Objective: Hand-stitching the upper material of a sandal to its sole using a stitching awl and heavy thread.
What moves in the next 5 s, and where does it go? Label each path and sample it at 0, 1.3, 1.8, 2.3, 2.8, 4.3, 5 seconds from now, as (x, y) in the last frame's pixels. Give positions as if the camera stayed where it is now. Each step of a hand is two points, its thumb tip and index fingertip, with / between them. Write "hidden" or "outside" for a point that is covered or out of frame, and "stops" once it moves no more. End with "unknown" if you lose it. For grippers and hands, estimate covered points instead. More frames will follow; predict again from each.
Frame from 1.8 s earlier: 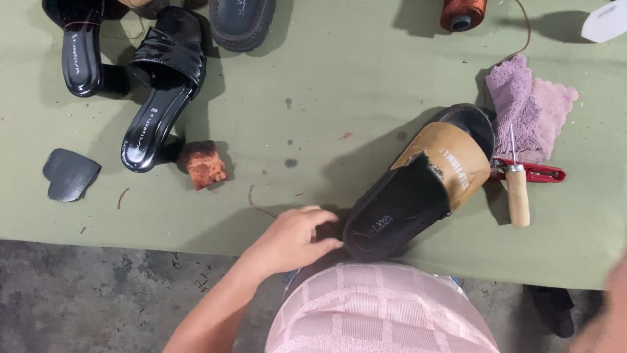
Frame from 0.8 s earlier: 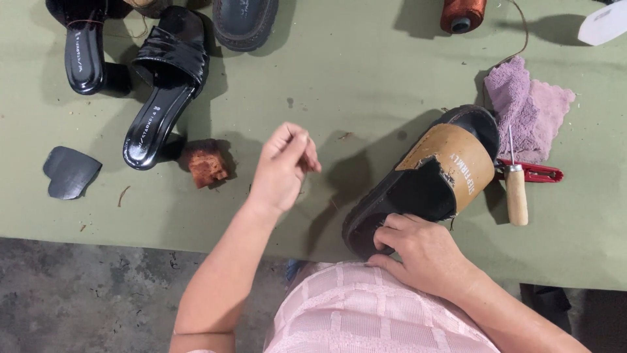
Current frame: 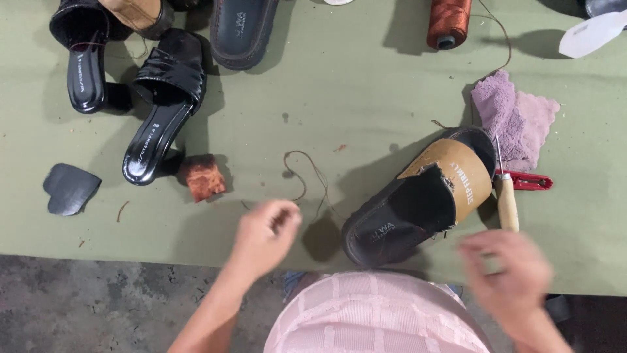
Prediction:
black slide sandal with tan strap: (423, 198) (413, 197) (413, 196) (414, 196) (413, 196) (408, 197) (430, 204)
wooden-handled stitching awl: (506, 191) (410, 267) (401, 259) (400, 263) (399, 262) (377, 253) (409, 265)
heavy brown thread: (299, 167) (299, 167) (299, 167) (299, 167) (299, 167) (290, 177) (291, 167)
left hand: (297, 215)/(300, 211) (339, 254)/(353, 220) (339, 252)/(355, 217) (340, 252)/(356, 218) (340, 251)/(356, 217) (317, 230)/(317, 242) (322, 214)/(325, 215)
right hand: (469, 239)/(468, 244) (414, 283)/(407, 249) (409, 274)/(400, 241) (407, 279)/(393, 251) (407, 280)/(389, 253) (382, 266)/(369, 245) (402, 268)/(388, 247)

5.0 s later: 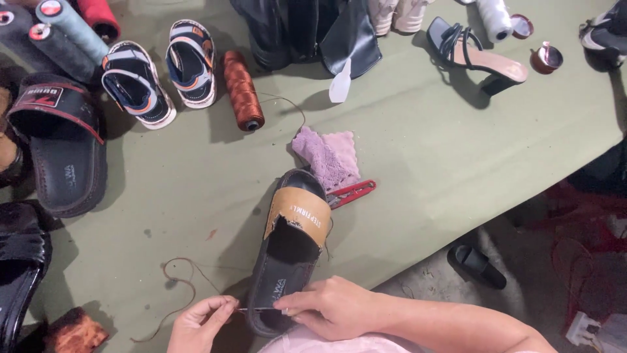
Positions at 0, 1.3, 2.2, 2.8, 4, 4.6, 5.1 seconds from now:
black slide sandal with tan strap: (290, 250) (285, 242) (288, 240) (283, 239) (279, 236) (284, 238) (284, 238)
wooden-handled stitching awl: (290, 311) (288, 306) (292, 304) (292, 303) (289, 295) (298, 303) (300, 304)
heavy brown thread: (180, 277) (169, 281) (168, 293) (152, 307) (152, 307) (160, 310) (170, 307)
left hand: (231, 303)/(235, 302) (239, 281)/(241, 289) (158, 314)/(156, 328) (266, 316)/(257, 288) (259, 321)/(269, 311) (241, 297)/(242, 308) (244, 303)/(242, 312)
right hand: (293, 315)/(276, 304) (294, 317)/(274, 299) (299, 309)/(279, 296) (297, 315)/(279, 299) (296, 302)/(276, 285) (303, 309)/(286, 295) (303, 310)/(288, 298)

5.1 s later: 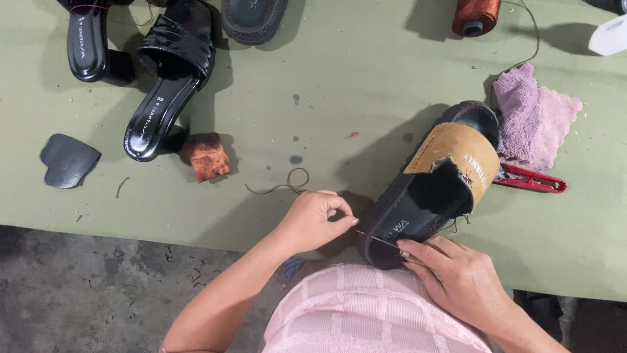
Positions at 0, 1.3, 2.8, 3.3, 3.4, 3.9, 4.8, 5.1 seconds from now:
black slide sandal with tan strap: (432, 184) (439, 184) (444, 195) (446, 190) (441, 191) (414, 170) stops
wooden-handled stitching awl: (411, 256) (412, 259) (436, 288) (438, 284) (441, 290) (426, 264) (424, 262) (421, 257)
left hand: (354, 219)/(347, 225) (434, 212)/(424, 142) (422, 222)/(421, 158) (422, 218)/(424, 155) (418, 217)/(419, 152) (394, 193)/(385, 134) (347, 242)/(348, 242) (345, 238)/(345, 242)
right hand: (410, 263)/(402, 243) (414, 265)/(398, 251) (438, 296)/(418, 279) (444, 305)/(433, 274) (443, 307)/(432, 276) (424, 273)/(415, 248) (423, 273)/(416, 245) (429, 264)/(414, 246)

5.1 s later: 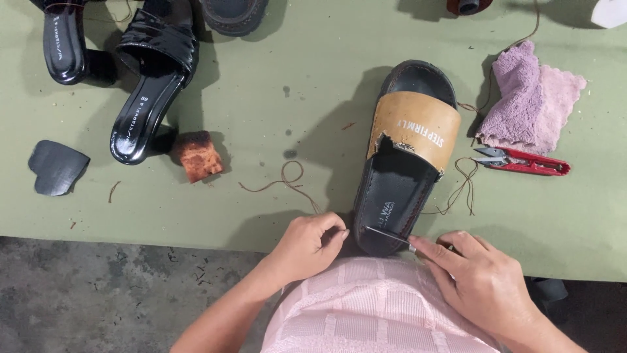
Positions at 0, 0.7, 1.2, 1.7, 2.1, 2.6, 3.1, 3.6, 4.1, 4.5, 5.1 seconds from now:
wooden-handled stitching awl: (421, 249) (428, 259) (431, 260) (434, 261) (436, 262) (439, 260) (444, 264) (443, 252) (445, 259) (438, 266) (444, 260)
left hand: (343, 233)/(343, 238) (359, 241)/(352, 233) (360, 241)/(357, 236) (366, 240)/(361, 233) (367, 240)/(365, 233) (371, 240)/(382, 227) (376, 239)/(383, 237) (374, 239)/(383, 234) (375, 241)/(384, 229) (376, 240)/(384, 225) (372, 237)/(383, 217)
right hand: (430, 256)/(413, 239) (437, 262)/(421, 253) (430, 271)/(425, 252) (438, 271)/(435, 247) (436, 269)/(439, 250) (444, 260)/(440, 253) (451, 275)/(449, 256) (453, 259)/(445, 247) (449, 274)/(449, 250) (440, 280)/(437, 248) (445, 271)/(433, 250)

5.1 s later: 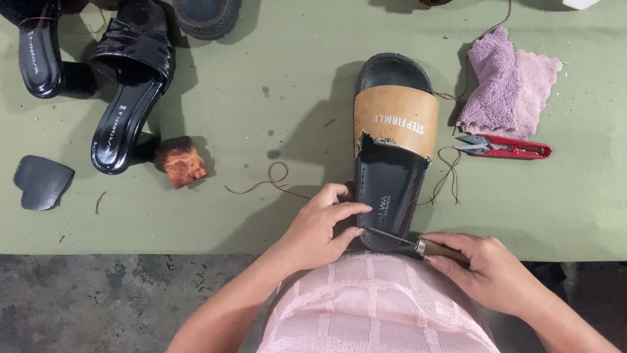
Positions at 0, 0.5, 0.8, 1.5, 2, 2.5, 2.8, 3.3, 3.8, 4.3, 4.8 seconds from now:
wooden-handled stitching awl: (431, 249) (431, 218) (438, 226) (427, 243) (426, 241) (424, 241) (422, 241) (416, 244) (420, 246) (424, 248) (430, 242)
left hand: (358, 231)/(368, 210) (348, 237)/(349, 225) (348, 234)/(345, 217) (366, 245)/(363, 210) (367, 244)/(363, 210) (367, 245)/(363, 210) (367, 245)/(363, 210) (367, 244)/(364, 209) (367, 244)/(364, 210) (372, 229)/(362, 219) (361, 220)/(361, 227)
right hand: (432, 260)/(420, 240) (417, 237)/(429, 229) (437, 246)/(436, 217) (423, 253)/(418, 230) (424, 252)/(419, 228) (422, 253)/(417, 228) (419, 251)/(415, 228) (414, 253)/(407, 234) (419, 254)/(411, 236) (421, 256)/(414, 238) (424, 254)/(418, 232)

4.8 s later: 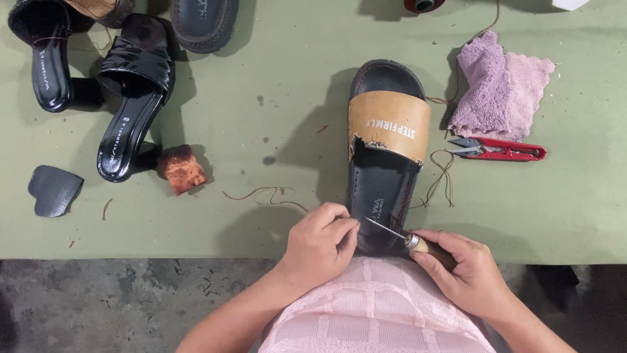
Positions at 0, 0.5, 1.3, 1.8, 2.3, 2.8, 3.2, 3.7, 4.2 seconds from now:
black slide sandal with tan strap: (386, 159) (386, 159) (386, 159) (386, 159) (386, 159) (386, 159) (386, 159) (386, 159) (373, 146)
wooden-handled stitching awl: (419, 244) (417, 250) (437, 254) (501, 212) (499, 184) stops
left hand: (352, 222)/(353, 229) (364, 227)/(358, 222) (362, 233)/(362, 239) (354, 231)/(363, 232) (351, 230)/(362, 225) (365, 230)/(374, 220) (368, 234)/(380, 230) (364, 235)/(367, 239) (317, 211)/(315, 217)
right hand: (417, 256)/(412, 234) (417, 260)/(413, 237) (439, 264)/(433, 242) (488, 220)/(492, 197) (384, 231)/(383, 216) (371, 231)/(370, 233) (379, 237)/(375, 223) (425, 255)/(421, 234) (454, 214)/(446, 200)

